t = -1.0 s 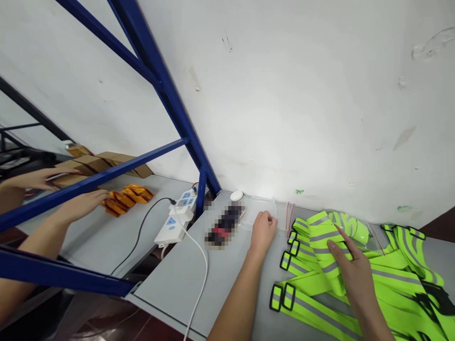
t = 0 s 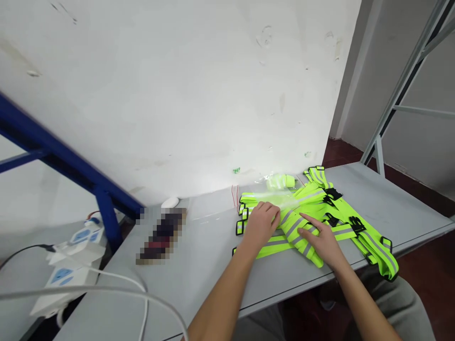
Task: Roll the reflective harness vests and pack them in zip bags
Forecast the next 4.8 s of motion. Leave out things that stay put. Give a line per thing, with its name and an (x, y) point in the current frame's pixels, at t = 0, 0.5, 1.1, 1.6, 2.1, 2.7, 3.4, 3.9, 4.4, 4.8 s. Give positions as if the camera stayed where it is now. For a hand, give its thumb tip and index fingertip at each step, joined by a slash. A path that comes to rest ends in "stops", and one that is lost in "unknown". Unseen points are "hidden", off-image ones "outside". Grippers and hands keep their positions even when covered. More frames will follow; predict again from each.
rolled neon reflective vest: (301, 237) (308, 237) (303, 232) (283, 224) (273, 217) (279, 211) (290, 221) (290, 220) (282, 210) (281, 206)
clear zip bag: (269, 196) (278, 192) (284, 189) (259, 192) (248, 193) (264, 188) (272, 196) (276, 194) (269, 195) (276, 198)
left hand: (278, 213)/(280, 215) (285, 206)/(279, 194) (295, 206)/(294, 202) (277, 204)/(281, 198) (260, 198)/(269, 195) (282, 206)/(284, 203) (289, 212)/(293, 208) (294, 218)/(296, 210) (287, 212)/(287, 207) (295, 221)/(296, 212)
right hand: (300, 228)/(299, 214) (308, 223)/(309, 208) (301, 222)/(304, 206) (284, 221)/(287, 203) (271, 217)/(271, 201) (285, 213)/(287, 196) (304, 207)/(304, 207) (301, 214)/(307, 216) (299, 220)/(297, 205) (299, 220)/(300, 213)

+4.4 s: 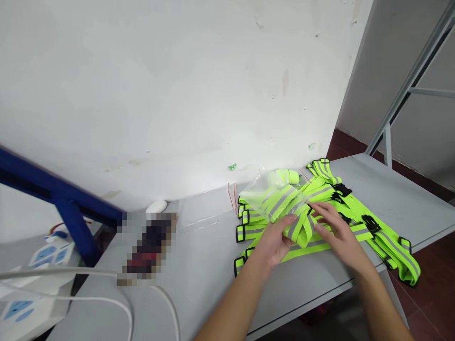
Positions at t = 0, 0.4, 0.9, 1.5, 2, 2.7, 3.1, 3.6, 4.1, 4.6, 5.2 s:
rolled neon reflective vest: (291, 214) (291, 210) (292, 212) (293, 217) (292, 215) (292, 218) (309, 229) (316, 227) (302, 241) (294, 243) (295, 240)
clear zip bag: (276, 197) (285, 200) (290, 211) (293, 217) (293, 217) (295, 219) (314, 230) (323, 224) (309, 238) (299, 239) (299, 239)
left hand: (298, 217)/(297, 209) (312, 230)/(309, 217) (311, 224)/(317, 224) (318, 243)/(319, 266) (317, 245)/(311, 268) (326, 268)/(324, 284) (335, 265)/(325, 229) (315, 247)/(317, 207) (300, 258)/(299, 220) (298, 256)/(289, 214) (301, 253)/(293, 215)
right hand: (314, 226)/(309, 208) (312, 224)/(313, 217) (312, 222)/(310, 209) (317, 225)/(319, 214) (316, 222)/(314, 228) (303, 235)/(314, 240) (326, 224)/(330, 233) (335, 217)/(347, 229) (318, 256)/(308, 227) (293, 270)/(284, 237) (296, 263)/(282, 243)

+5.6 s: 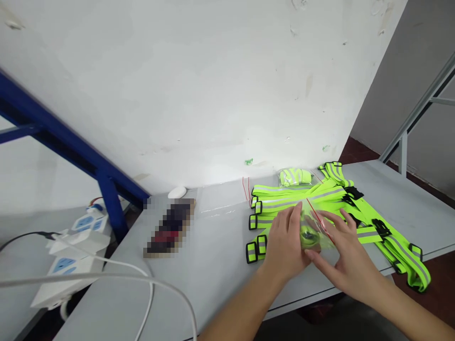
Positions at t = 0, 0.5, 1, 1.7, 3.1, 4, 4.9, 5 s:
rolled neon reflective vest: (309, 234) (301, 221) (304, 232) (305, 238) (305, 237) (300, 235) (304, 241) (304, 242)
clear zip bag: (311, 229) (303, 216) (302, 228) (304, 234) (303, 233) (299, 232) (304, 238) (304, 239)
left hand: (312, 240)/(303, 202) (308, 231)/(291, 196) (282, 201)/(290, 200) (295, 209)/(297, 203) (283, 204)/(284, 209) (279, 217)/(281, 215) (301, 219)/(300, 216) (301, 220)/(301, 217)
right hand: (310, 249)/(306, 222) (304, 216)/(317, 197) (302, 193)/(302, 198) (311, 195)/(310, 200) (309, 200)/(310, 204) (305, 219)/(306, 222) (312, 220)/(314, 223) (310, 221)/(312, 224)

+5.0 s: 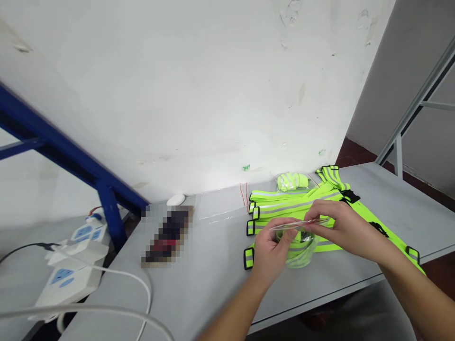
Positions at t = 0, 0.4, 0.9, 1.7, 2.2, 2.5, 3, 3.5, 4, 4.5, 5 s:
rolled neon reflective vest: (299, 248) (299, 247) (298, 247) (302, 250) (300, 250) (301, 248) (300, 251) (300, 254) (296, 250) (308, 226) (303, 234)
clear zip bag: (299, 245) (299, 246) (298, 245) (302, 248) (300, 247) (301, 245) (300, 248) (300, 252) (296, 246) (309, 226) (303, 234)
left hand: (296, 226)/(296, 223) (297, 226)/(297, 223) (295, 226)/(295, 221) (295, 231)/(290, 224) (289, 222)/(289, 223) (284, 220)/(287, 219) (282, 222)/(283, 226) (284, 222)/(286, 227) (283, 217)/(287, 215) (314, 237)/(300, 209) (315, 252)/(299, 224)
right hand: (304, 227)/(307, 230) (302, 224)/(307, 230) (310, 225)/(315, 229) (298, 228)/(301, 232) (295, 227)/(299, 228) (298, 222)/(301, 229) (293, 225)/(295, 231) (291, 226)/(298, 232) (293, 218)/(298, 224) (315, 211)/(312, 203) (301, 239)/(297, 216)

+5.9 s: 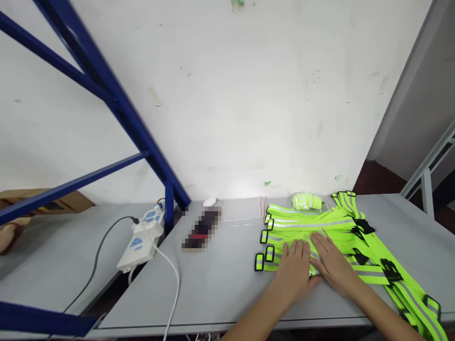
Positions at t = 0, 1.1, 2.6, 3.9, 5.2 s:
rolled neon reflective vest: (310, 256) hidden (280, 199) stops
clear zip bag: (310, 256) hidden (278, 200) stops
neon harness vest with black buckle: (355, 256) (355, 256) (355, 256) (367, 236) (367, 232)
left hand: (324, 277)/(311, 243) (296, 238)/(288, 222) (297, 210)/(289, 196) (355, 215)/(360, 204) (362, 221)/(373, 220)

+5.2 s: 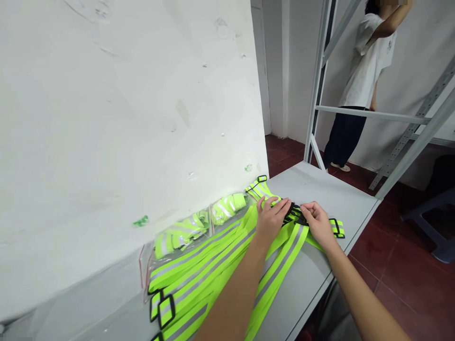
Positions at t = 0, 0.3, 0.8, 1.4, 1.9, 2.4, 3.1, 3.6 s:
neon harness vest with black buckle: (288, 227) (289, 227) (289, 225) (288, 224) (291, 223) (295, 225) (296, 226) (299, 233)
left hand: (285, 210)/(293, 202) (288, 214)/(298, 207) (288, 212)/(292, 201) (273, 203)/(275, 197) (265, 186)/(260, 181) (261, 175)/(261, 171) (266, 170)/(265, 170) (310, 216)/(313, 204)
right hand: (301, 207)/(302, 209) (300, 207)/(303, 207) (305, 206)/(307, 209) (333, 234)/(335, 225) (344, 235)/(344, 220) (345, 256)/(348, 238) (359, 244)/(362, 246) (347, 242)/(358, 242)

